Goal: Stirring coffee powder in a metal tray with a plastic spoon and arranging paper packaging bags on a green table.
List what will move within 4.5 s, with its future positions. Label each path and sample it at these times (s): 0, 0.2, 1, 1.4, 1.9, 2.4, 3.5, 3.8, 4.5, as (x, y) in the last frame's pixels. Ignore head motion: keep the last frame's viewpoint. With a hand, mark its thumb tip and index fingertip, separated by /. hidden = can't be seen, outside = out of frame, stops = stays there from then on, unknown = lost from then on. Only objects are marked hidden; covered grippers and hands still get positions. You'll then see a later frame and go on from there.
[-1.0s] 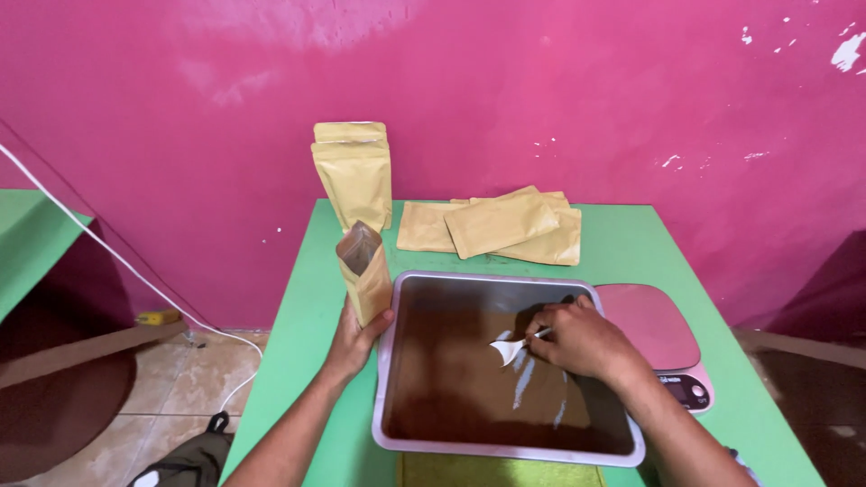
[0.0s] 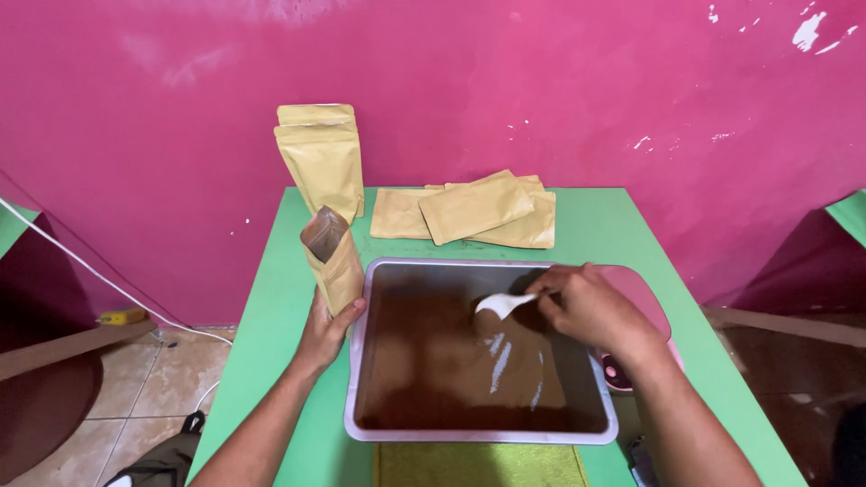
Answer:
white plastic spoon: (509, 302) (505, 299) (512, 303) (483, 356) (487, 332) (496, 377) (489, 314) (482, 310) (508, 324)
right hand: (539, 301)/(529, 298) (533, 307)/(522, 301) (536, 304)/(534, 297) (504, 349)/(489, 348) (509, 330)/(500, 333) (505, 370)/(497, 367) (509, 313)/(512, 305) (502, 308)/(500, 301) (533, 326)/(531, 317)

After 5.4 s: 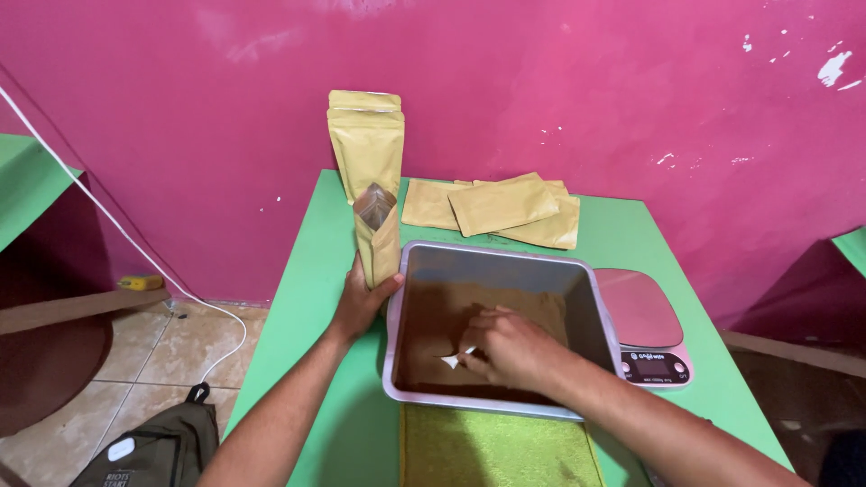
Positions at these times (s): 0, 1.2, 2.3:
white plastic spoon: (456, 357) (502, 334) (492, 315)
right hand: (463, 358)/(467, 346) (517, 331)/(512, 329) (524, 312)/(509, 310)

